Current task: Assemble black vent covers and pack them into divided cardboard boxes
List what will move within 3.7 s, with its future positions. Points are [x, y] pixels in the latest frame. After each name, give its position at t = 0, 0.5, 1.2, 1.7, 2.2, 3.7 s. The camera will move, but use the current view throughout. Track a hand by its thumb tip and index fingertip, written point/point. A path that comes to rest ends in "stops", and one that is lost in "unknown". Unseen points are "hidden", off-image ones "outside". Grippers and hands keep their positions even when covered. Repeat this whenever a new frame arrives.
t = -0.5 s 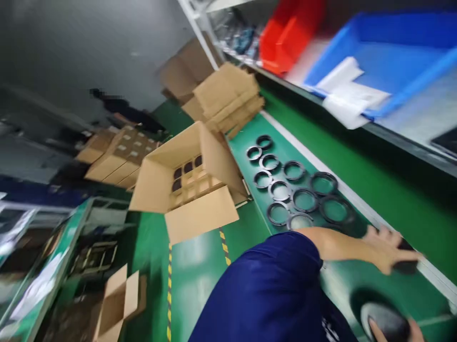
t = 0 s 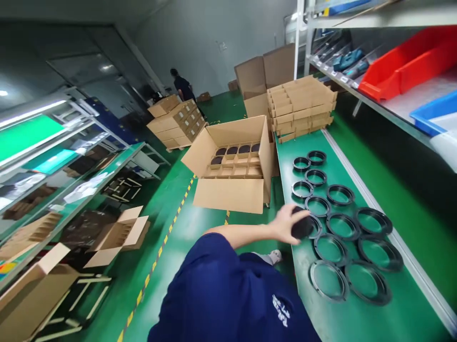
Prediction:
black round vent cover: hidden [248, 184] [234, 155] [241, 151] hidden hidden
black round vent cover: [303, 225] [221, 156] [227, 160] hidden hidden hidden
left hand: [299, 244]/[308, 214] [227, 159]/[221, 150] [231, 161]/[230, 157] unknown

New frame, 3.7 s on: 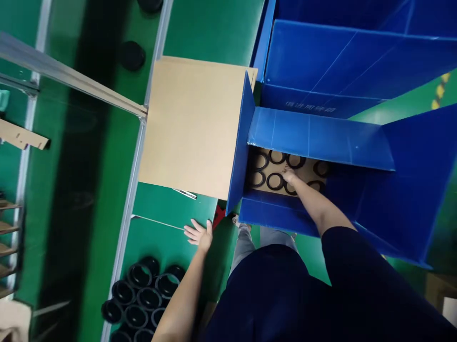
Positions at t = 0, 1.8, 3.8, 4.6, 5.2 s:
bunch of black plastic rings: [275, 171] [185, 220] [154, 242] stops
black round vent cover: hidden hidden [143, 68] [127, 293] [148, 290]
left hand: [207, 222]/[191, 222] [195, 268]/[193, 255] [137, 262]/[147, 258] outside/[96, 318] outside/[107, 331]
right hand: [280, 172]/[280, 170] [181, 241]/[172, 233] [119, 78]/[122, 76] outside outside

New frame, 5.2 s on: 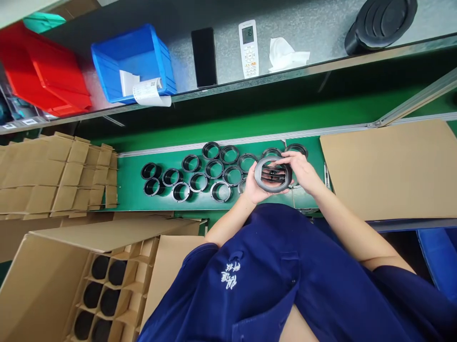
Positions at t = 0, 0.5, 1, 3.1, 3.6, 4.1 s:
black round vent cover: [273, 174] [275, 178] [291, 176] [294, 168] stops
left hand: [257, 162]/[280, 166] [266, 169]/[281, 170] [257, 177]/[268, 181] unknown
right hand: [291, 161]/[275, 165] [276, 194]/[273, 176] [282, 186]/[288, 166] unknown

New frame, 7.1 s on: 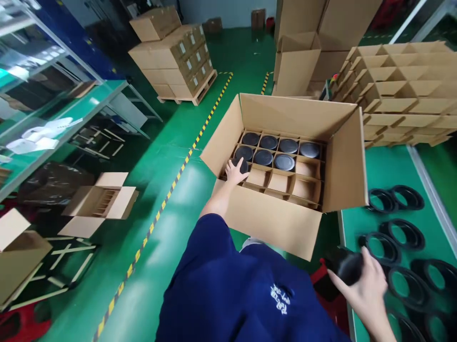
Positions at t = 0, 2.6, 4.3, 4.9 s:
black round vent cover: [346, 268] hidden [316, 167] [316, 167]
black round vent cover: [239, 168] hidden outside hidden
left hand: [248, 173]/[241, 158] outside outside outside
right hand: [333, 267]/[369, 246] outside unknown

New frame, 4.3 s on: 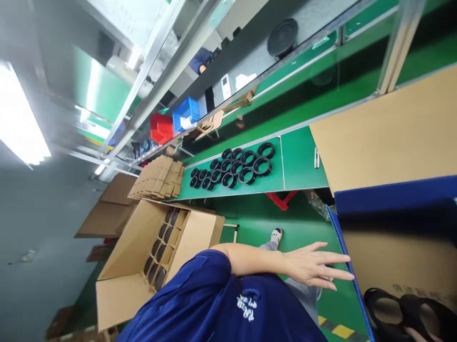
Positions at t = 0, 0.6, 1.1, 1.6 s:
bunch of black plastic rings: hidden hidden [281, 169] [279, 148]
left hand: [334, 289]/[346, 279] [275, 178]/[283, 172] [257, 157]/[261, 151] [243, 163]/[245, 157]

